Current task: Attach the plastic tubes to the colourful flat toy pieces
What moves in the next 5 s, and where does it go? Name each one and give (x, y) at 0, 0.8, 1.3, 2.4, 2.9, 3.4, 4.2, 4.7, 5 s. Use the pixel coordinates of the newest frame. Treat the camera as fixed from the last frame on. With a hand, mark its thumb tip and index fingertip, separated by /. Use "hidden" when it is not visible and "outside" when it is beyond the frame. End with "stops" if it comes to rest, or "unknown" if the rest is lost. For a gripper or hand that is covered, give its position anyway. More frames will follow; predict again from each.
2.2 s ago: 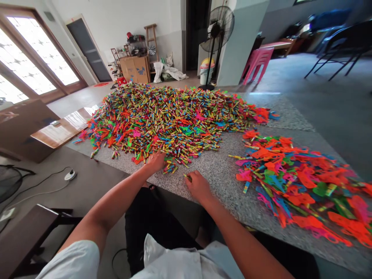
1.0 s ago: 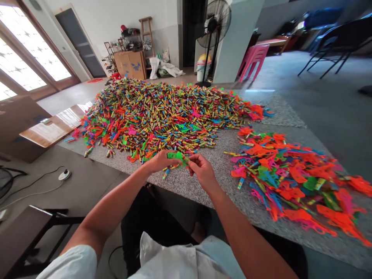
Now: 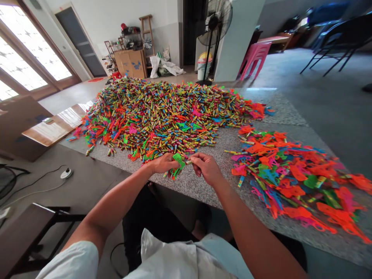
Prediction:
green flat toy gun: (178, 160) (181, 172) hidden (225, 155) stops
green and orange flat toy gun: hidden hidden hidden (165, 156) (170, 155) (169, 155) (189, 153) hidden hidden
yellow-green plastic tube: hidden hidden hidden (179, 155) (180, 158) (181, 159) (197, 160) hidden hidden
left hand: (181, 167)/(178, 173) (183, 178)/(177, 182) (147, 151)/(145, 151) (168, 156)/(167, 157) (173, 155)/(171, 158) (173, 154)/(170, 157) (166, 159)/(164, 159) (151, 164)/(147, 159) (153, 168)/(146, 168)
right hand: (191, 158)/(191, 161) (187, 161)/(189, 167) (233, 153)/(231, 154) (182, 157)/(184, 156) (182, 161)/(181, 156) (182, 163)/(178, 155) (198, 160)/(197, 156) (164, 173)/(169, 174) (171, 170)/(172, 172)

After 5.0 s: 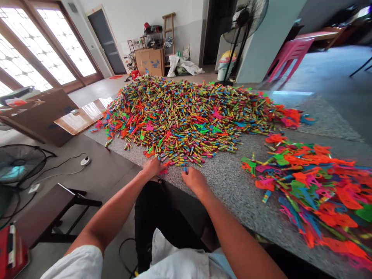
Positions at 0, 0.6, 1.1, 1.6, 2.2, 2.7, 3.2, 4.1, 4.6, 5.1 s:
pink and orange flat toy gun: (164, 166) (184, 160) (191, 160) (191, 160) (206, 161) hidden hidden hidden hidden hidden
blue plastic tube: (186, 169) (201, 172) (215, 174) (213, 172) (217, 171) hidden hidden hidden hidden hidden
blue flat toy gun: hidden hidden hidden hidden hidden hidden (176, 128) (191, 157) (199, 162) (198, 173)
pink plastic tube: hidden hidden hidden hidden hidden hidden (195, 161) (202, 163) (209, 160) (204, 164)
left hand: (166, 167)/(160, 166) (187, 158)/(181, 158) (196, 157)/(192, 156) (197, 157)/(192, 155) (187, 155)/(183, 155) (169, 140)/(168, 136) (176, 132)/(176, 130) (194, 157)/(191, 158) (199, 163)/(198, 165) (199, 169)/(200, 171)
right hand: (186, 171)/(187, 174) (193, 171)/(193, 169) (202, 170)/(200, 170) (201, 172)/(200, 168) (214, 171)/(214, 171) (197, 163)/(197, 162) (195, 165)/(195, 162) (204, 164)/(202, 163) (211, 161)/(209, 159) (208, 166)/(203, 163)

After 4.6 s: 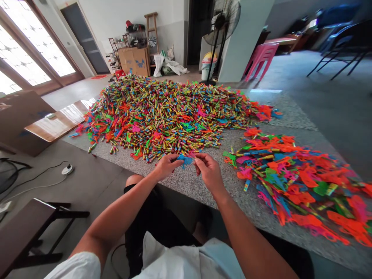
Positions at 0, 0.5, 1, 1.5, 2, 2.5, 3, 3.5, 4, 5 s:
blue flat toy gun: (185, 160) (185, 171) (184, 179) (231, 146) hidden hidden hidden hidden hidden hidden
pink plastic tube: (194, 157) (189, 161) (192, 171) (237, 156) hidden hidden hidden hidden hidden hidden
pink flat toy gun with orange trim: hidden hidden hidden hidden hidden (157, 135) (156, 130) (172, 148) (192, 158) (192, 174)
green and yellow plastic tube: hidden hidden hidden hidden hidden (191, 163) (218, 149) (235, 152) (212, 154) (203, 166)
left hand: (185, 161)/(184, 162) (185, 166)/(186, 168) (188, 173)/(182, 178) (166, 146)/(167, 145) (172, 142)/(171, 138) (157, 138)/(155, 134) (157, 132)/(155, 132) (173, 148)/(167, 150) (195, 159)/(191, 161) (195, 169)/(191, 173)
right hand: (196, 158)/(194, 156) (193, 163)/(189, 160) (196, 173)/(191, 171) (237, 158)/(236, 157) (182, 160)/(183, 158) (191, 163)/(191, 165) (219, 152)/(218, 153) (226, 154)/(226, 157) (209, 153)/(210, 154) (200, 170)/(201, 166)

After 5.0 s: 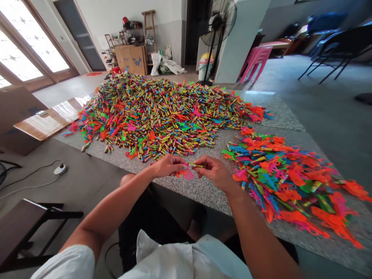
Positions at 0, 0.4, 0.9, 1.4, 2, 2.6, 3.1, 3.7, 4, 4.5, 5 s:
pink flat toy gun with orange trim: (186, 173) (185, 178) (227, 152) hidden hidden hidden hidden hidden hidden hidden hidden
green and yellow plastic tube: (196, 165) (197, 173) (239, 160) hidden hidden hidden hidden hidden hidden hidden hidden
green flat toy gun with orange trim: hidden hidden hidden (138, 135) (154, 152) (171, 164) (172, 170) (173, 172) (174, 172) (173, 169) (235, 144)
blue plastic tube: hidden hidden hidden (172, 162) (178, 155) (182, 160) (180, 164) (179, 166) (182, 167) (182, 164) (244, 151)
left hand: (189, 168)/(185, 172) (190, 172)/(186, 176) (162, 144)/(163, 143) (140, 138)/(138, 138) (159, 154)/(156, 155) (177, 167)/(174, 167) (176, 173)/(177, 175) (179, 176)/(179, 177) (178, 175)/(181, 175) (176, 172)/(175, 175) (154, 145)/(153, 143)
right hand: (194, 169)/(195, 165) (195, 176)/(192, 175) (235, 162)/(237, 159) (174, 166)/(171, 164) (175, 155)/(176, 155) (181, 160)/(180, 159) (179, 162)/(181, 164) (180, 161)/(181, 163) (182, 163)/(184, 166) (179, 165)/(179, 169) (239, 153)/(238, 154)

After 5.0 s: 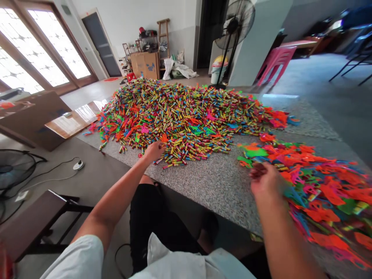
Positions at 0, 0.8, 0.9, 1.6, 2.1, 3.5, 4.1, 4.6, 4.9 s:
orange flat toy gun: (164, 138) (164, 136) (164, 137) (173, 143) (188, 150) hidden hidden hidden hidden
orange and green flat toy gun: hidden hidden hidden hidden hidden hidden (145, 153) (171, 162) (180, 162)
left hand: (166, 147)/(165, 146) (167, 141)/(162, 138) (167, 143)/(163, 138) (177, 148)/(174, 153) (191, 155)/(184, 159) (143, 139)/(143, 140) (151, 153)/(148, 154) (174, 158)/(172, 158) (184, 160)/(181, 159)
right hand: (259, 161)/(257, 163) (178, 166)/(176, 160) (177, 167)/(175, 162) (189, 159)/(190, 159) (200, 159)/(197, 157) (230, 161)/(229, 159) (178, 165)/(178, 163) (182, 161)/(184, 162) (190, 159)/(190, 157)

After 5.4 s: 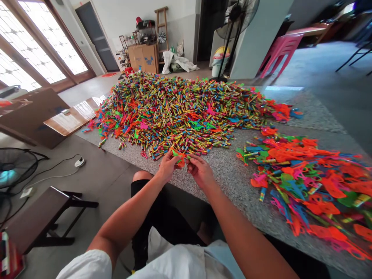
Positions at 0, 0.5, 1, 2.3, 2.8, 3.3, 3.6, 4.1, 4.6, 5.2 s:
pink plastic tube: hidden hidden hidden hidden (195, 156) (199, 159) (199, 161) (198, 162) (198, 163) (200, 167)
left hand: (183, 155)/(179, 154) (183, 156)/(178, 156) (149, 147)/(148, 146) unknown
right hand: (190, 159)/(189, 155) (188, 161)/(186, 157) (253, 152)/(253, 152) (197, 172)/(198, 174) (194, 157)/(195, 156) (199, 159)/(199, 159) (199, 158)/(200, 160) (199, 162)/(198, 160) (201, 163)/(200, 161) (200, 166)/(198, 165)

